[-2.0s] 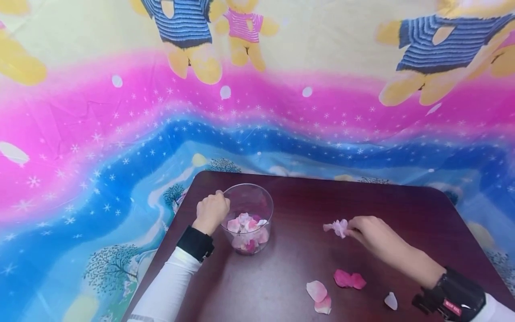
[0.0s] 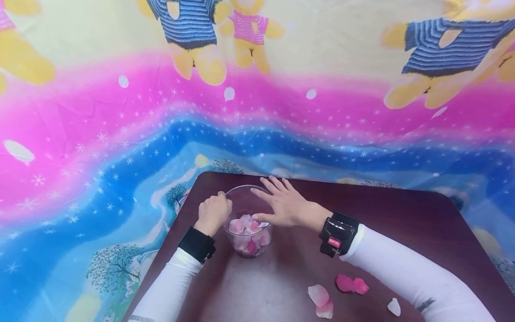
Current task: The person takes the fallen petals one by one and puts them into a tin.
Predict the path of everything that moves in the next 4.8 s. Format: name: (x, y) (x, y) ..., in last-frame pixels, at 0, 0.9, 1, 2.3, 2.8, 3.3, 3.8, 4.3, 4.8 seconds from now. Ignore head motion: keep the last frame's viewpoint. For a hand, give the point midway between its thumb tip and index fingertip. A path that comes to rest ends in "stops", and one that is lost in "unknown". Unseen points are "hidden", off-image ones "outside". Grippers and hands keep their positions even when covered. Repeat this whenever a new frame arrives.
deep pink petal: (345, 284) (345, 284) (345, 284) (345, 284) (345, 284) (341, 276) (336, 253) (324, 226) (309, 213)
right hand: (253, 203) (281, 206) (287, 209) (336, 272) (338, 282) (341, 278) (336, 254) (324, 230) (308, 217)

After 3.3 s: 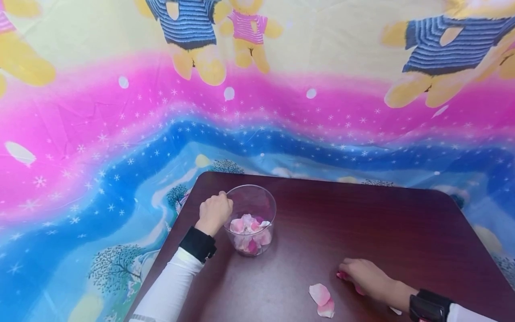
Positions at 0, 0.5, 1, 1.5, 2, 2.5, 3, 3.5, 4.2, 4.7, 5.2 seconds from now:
deep pink petal: (342, 276) (337, 253) (324, 226) (309, 213) (282, 204) (258, 199) (251, 226) stops
right hand: (342, 277) (336, 254) (324, 229) (308, 216) (281, 206) (255, 201) unknown

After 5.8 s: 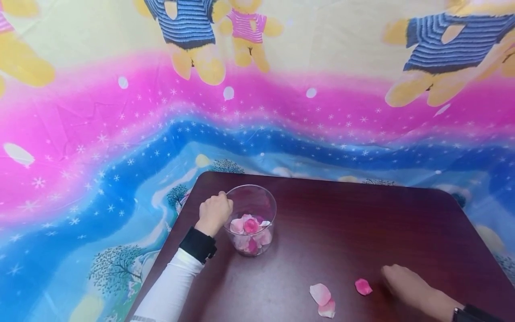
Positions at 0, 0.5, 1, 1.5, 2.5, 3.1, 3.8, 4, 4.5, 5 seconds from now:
right hand: (389, 285) (373, 250) (335, 225) (299, 210) (246, 213) (251, 211) (294, 214) (307, 222) (340, 254) (356, 274)

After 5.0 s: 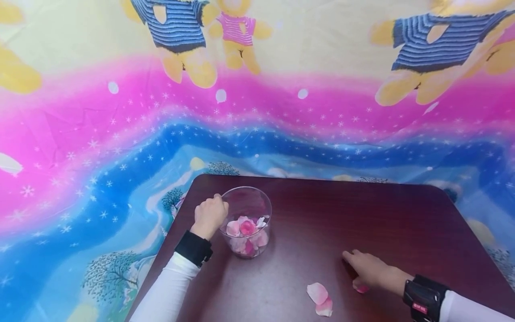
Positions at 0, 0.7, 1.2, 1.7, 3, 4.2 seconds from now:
deep pink petal: (360, 287) (359, 285) (344, 260) (324, 230) hidden hidden
right hand: (351, 272) (360, 278) (342, 254) (323, 227) (248, 213) (284, 225)

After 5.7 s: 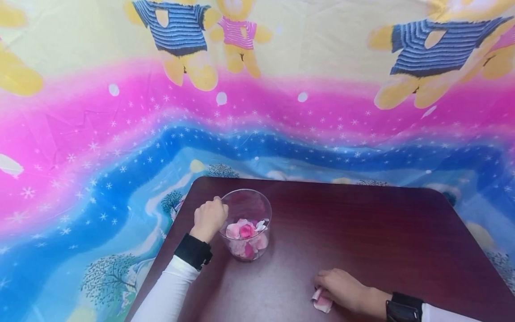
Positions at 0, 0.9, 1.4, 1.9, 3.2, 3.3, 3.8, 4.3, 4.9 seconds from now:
light pink petal: (317, 294) (310, 272) (304, 238) (289, 215) hidden hidden hidden hidden hidden
right hand: (320, 296) (314, 274) (309, 238) (294, 216) (248, 212) unknown

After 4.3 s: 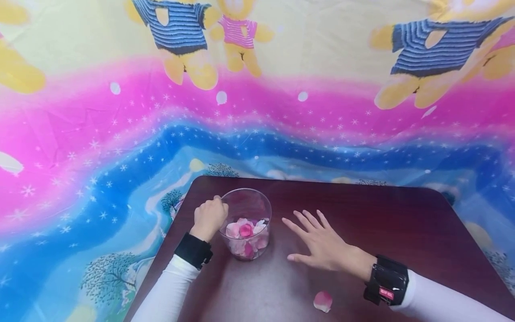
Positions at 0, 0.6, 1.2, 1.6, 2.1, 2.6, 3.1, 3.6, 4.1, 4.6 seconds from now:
light pink petal: (323, 301) (323, 301) (320, 299) (319, 299) (310, 265) (308, 232) (287, 211) (261, 201) hidden hidden
right hand: (285, 238) (313, 286) (321, 304) (321, 305) (313, 270) (310, 236) (289, 215) (264, 204) unknown

